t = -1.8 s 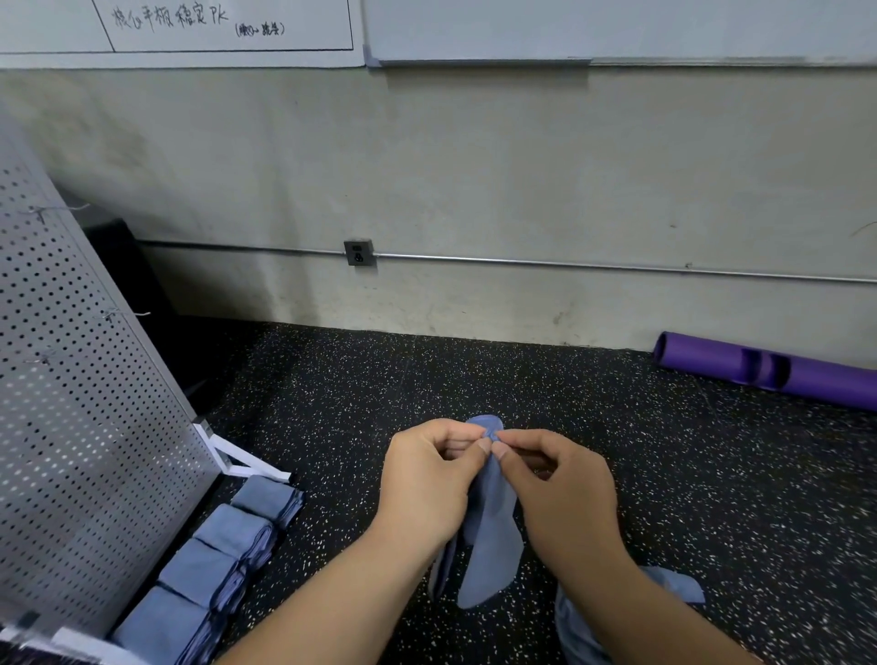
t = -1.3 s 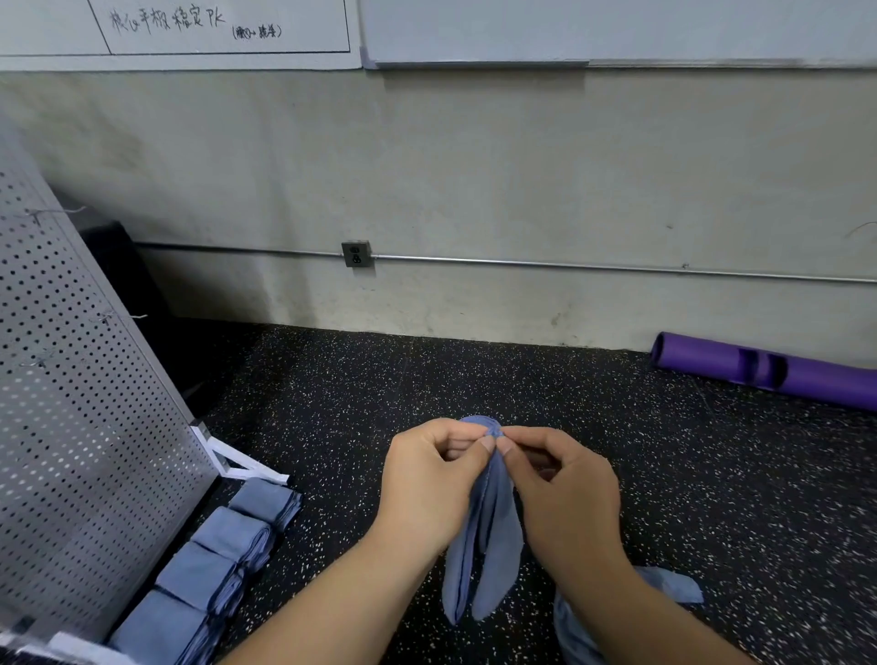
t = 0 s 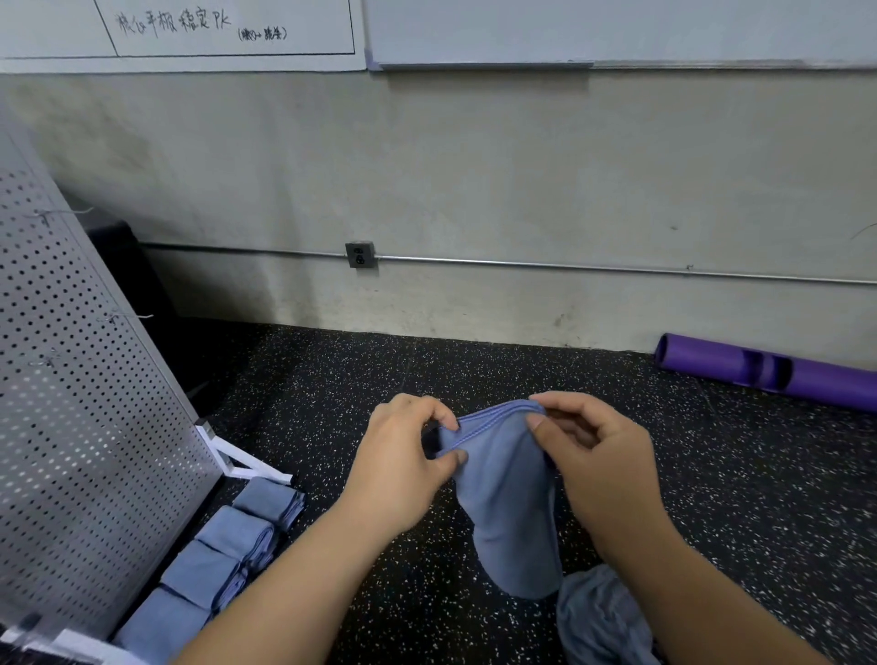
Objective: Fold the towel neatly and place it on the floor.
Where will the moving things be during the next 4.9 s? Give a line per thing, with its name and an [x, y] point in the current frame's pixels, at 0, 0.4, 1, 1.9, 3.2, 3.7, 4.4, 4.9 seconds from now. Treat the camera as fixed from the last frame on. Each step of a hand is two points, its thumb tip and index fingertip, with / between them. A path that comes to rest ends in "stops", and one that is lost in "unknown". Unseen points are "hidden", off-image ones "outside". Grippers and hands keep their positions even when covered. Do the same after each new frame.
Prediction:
blue towel: [510, 494] [522, 476] [494, 469] [500, 469] [441, 440] [425, 422] [409, 424] [435, 396]
left hand: [464, 453]/[455, 430] [447, 427]/[442, 422] [441, 415]/[440, 407] [427, 430]/[427, 402] [365, 353]/[365, 345] [338, 338]/[341, 329] [337, 334]/[339, 325] [319, 328]/[323, 322]
right hand: [535, 422]/[536, 405] [571, 408]/[572, 391] [566, 428]/[565, 413] [549, 440]/[551, 417] [535, 462]/[530, 444] [558, 467]/[553, 453] [526, 474]/[518, 470] [577, 405]/[575, 391]

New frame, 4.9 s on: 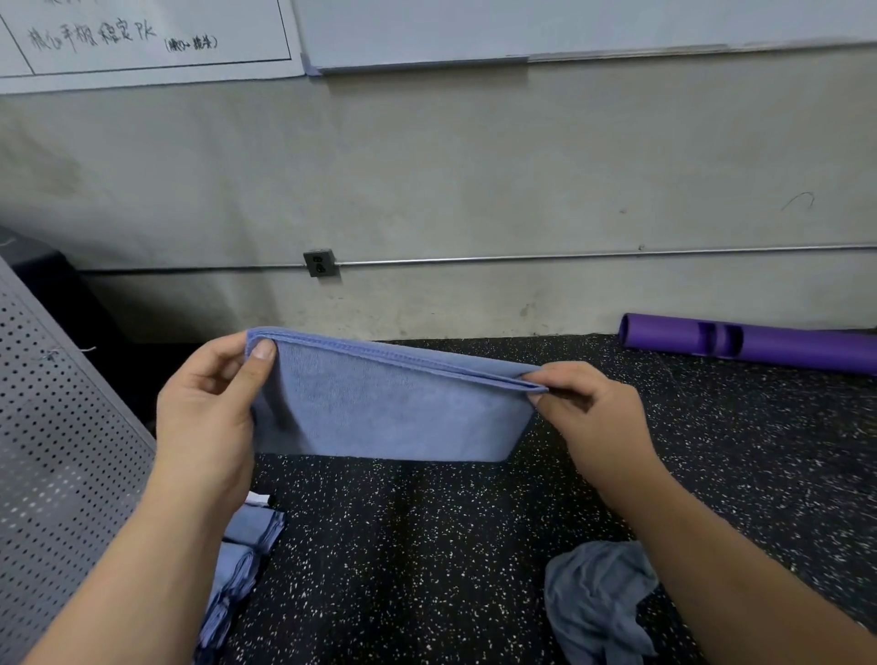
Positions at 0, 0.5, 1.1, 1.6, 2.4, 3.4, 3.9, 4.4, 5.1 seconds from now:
blue towel: [391, 402] [403, 396] [401, 397] [416, 397] [416, 411] [405, 417] [450, 393] [459, 418] [453, 444]
left hand: [261, 347]/[268, 339] [261, 346]/[265, 339] [261, 346]/[266, 342] [278, 351]/[280, 342] [290, 355]/[291, 346] [284, 353]/[287, 345] [316, 379]/[309, 381] [324, 381]/[320, 387] [328, 405]/[338, 376]
right hand: [533, 395]/[529, 382] [551, 370]/[552, 353] [551, 375]/[554, 351] [558, 365]/[569, 343] [557, 384]/[554, 370] [544, 407]/[534, 373] [585, 374]/[577, 357] [587, 370]/[582, 372] [563, 399]/[547, 364]

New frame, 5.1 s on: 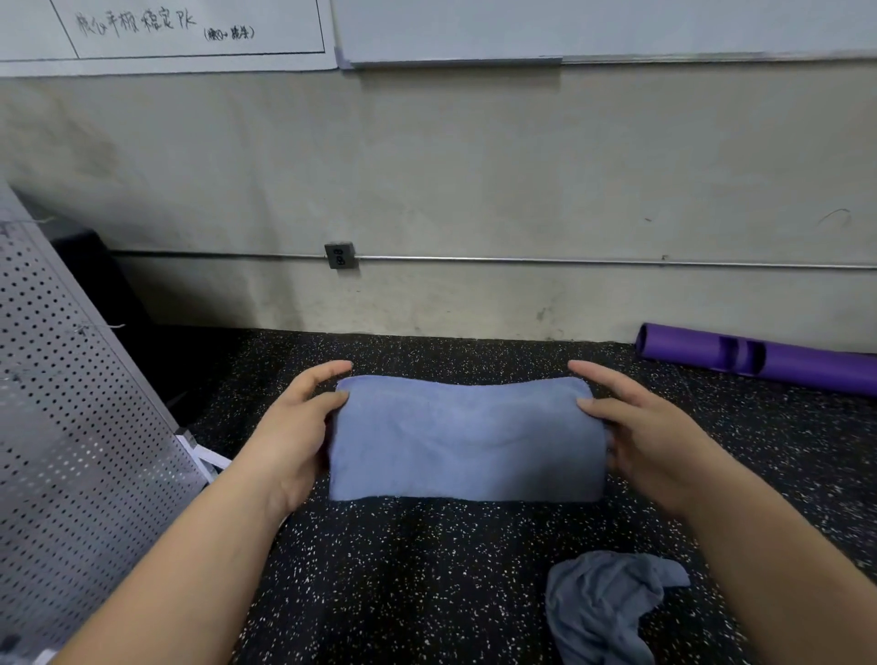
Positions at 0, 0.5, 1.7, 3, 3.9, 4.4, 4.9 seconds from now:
blue towel: [467, 441] [474, 423] [466, 441] [476, 415] [486, 410] [508, 487] [531, 485]
left hand: [346, 394]/[357, 366] [359, 407]/[373, 373] [366, 434]/[370, 389] [355, 398]/[363, 398] [367, 421]/[380, 389] [502, 468]/[501, 412] [511, 488]/[519, 461]
right hand: [580, 404]/[566, 368] [586, 418]/[568, 384] [572, 424]/[562, 392] [594, 399]/[585, 388] [603, 374]/[596, 361] [485, 420]/[476, 391] [552, 351]/[555, 346]

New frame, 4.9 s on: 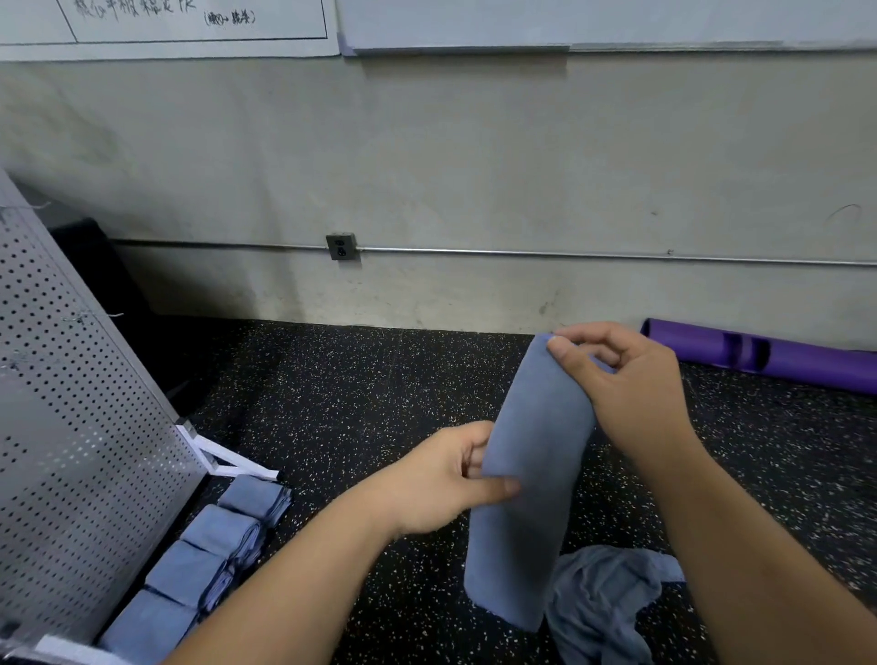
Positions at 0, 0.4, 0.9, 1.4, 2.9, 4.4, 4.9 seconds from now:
blue towel: [530, 480] [503, 459] [512, 464] [515, 467] [495, 463] [489, 424] [441, 413]
left hand: [510, 482]/[519, 456] [489, 428]/[494, 407] [503, 470]/[486, 368] [492, 470]/[496, 386] [470, 451]/[471, 367] [479, 434]/[447, 351] [422, 439]/[423, 358]
right hand: [554, 344]/[558, 339] [536, 362]/[559, 314] [544, 374]/[549, 328] [538, 397]/[527, 358] [519, 414]/[519, 356] [495, 424]/[525, 338] [450, 422]/[446, 363]

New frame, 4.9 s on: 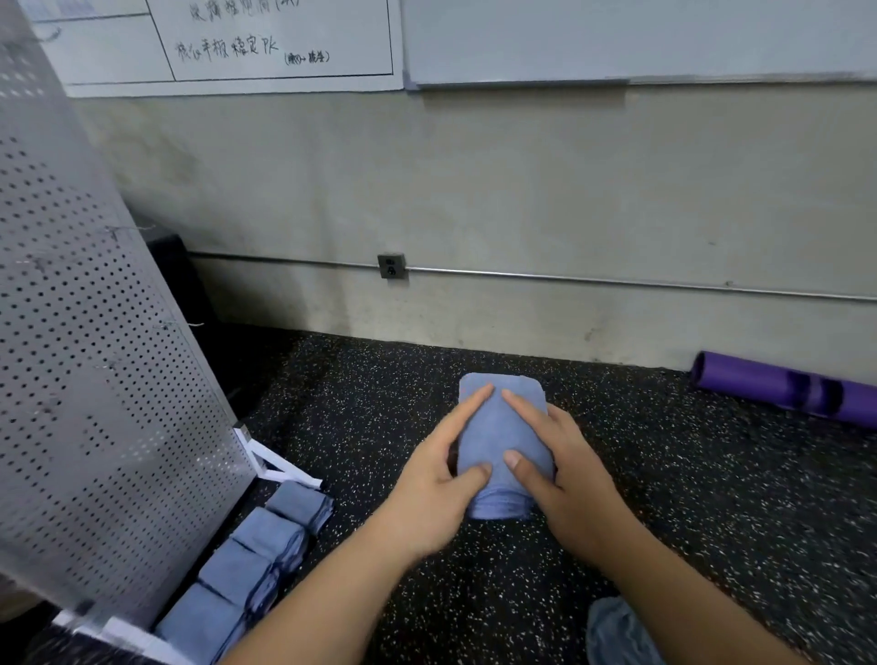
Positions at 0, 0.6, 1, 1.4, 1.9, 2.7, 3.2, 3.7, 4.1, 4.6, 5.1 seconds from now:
blue towel: [502, 441] [360, 484] [302, 516] [295, 507] [298, 494] stops
blue towel: [615, 635] [615, 635] [615, 635] [615, 635] [615, 635] [615, 635] [615, 635] [615, 635] [615, 635] [647, 652] [644, 642]
left hand: [482, 465]/[487, 386] [340, 506]/[326, 435] [292, 545]/[271, 485] [301, 524]/[263, 492] [288, 567]/[277, 512] [290, 567]/[273, 518] [305, 562]/[287, 511] [423, 530]/[423, 460] [572, 642]/[572, 553] outside/[584, 613] outside/[579, 621]
right hand: [510, 451]/[509, 393] [359, 481]/[358, 438] [302, 518]/[305, 485] [302, 519]/[295, 490] [308, 495]/[296, 474] [305, 518]/[279, 497] [311, 519]/[301, 496] [461, 517]/[459, 471] [632, 600]/[633, 550] outside outside

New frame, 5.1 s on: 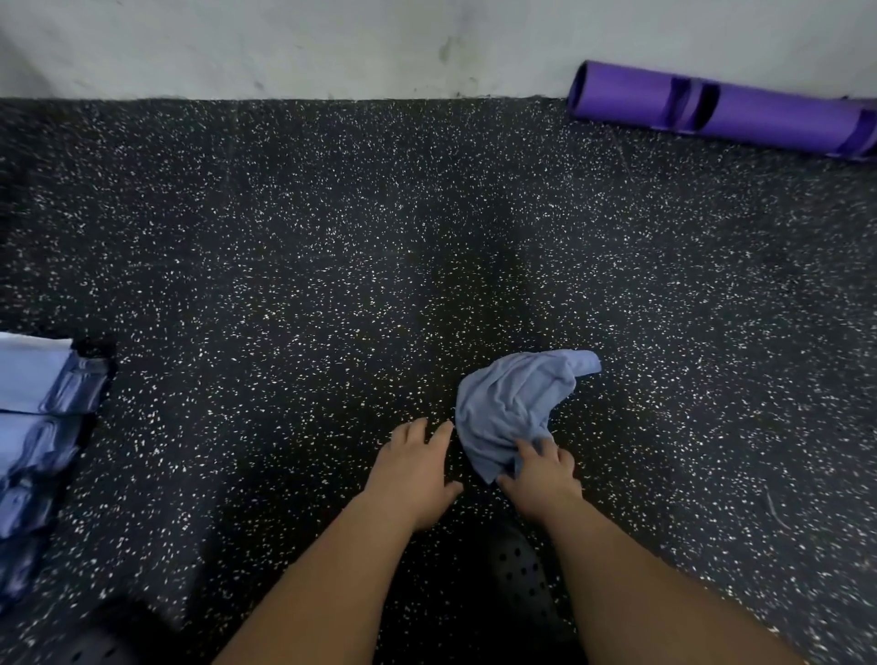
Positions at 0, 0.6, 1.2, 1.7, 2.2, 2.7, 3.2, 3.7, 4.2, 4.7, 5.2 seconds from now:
blue towel: [513, 404] [510, 431] [483, 421] [213, 553] [149, 496] [229, 439] [222, 435] [228, 357] [270, 337] [257, 361] [214, 432]
left hand: [460, 481]/[445, 413] [452, 465]/[441, 383] [439, 499]/[406, 331] unknown
right hand: [498, 475]/[517, 441] [545, 402]/[531, 396] [570, 362]/[558, 345] unknown

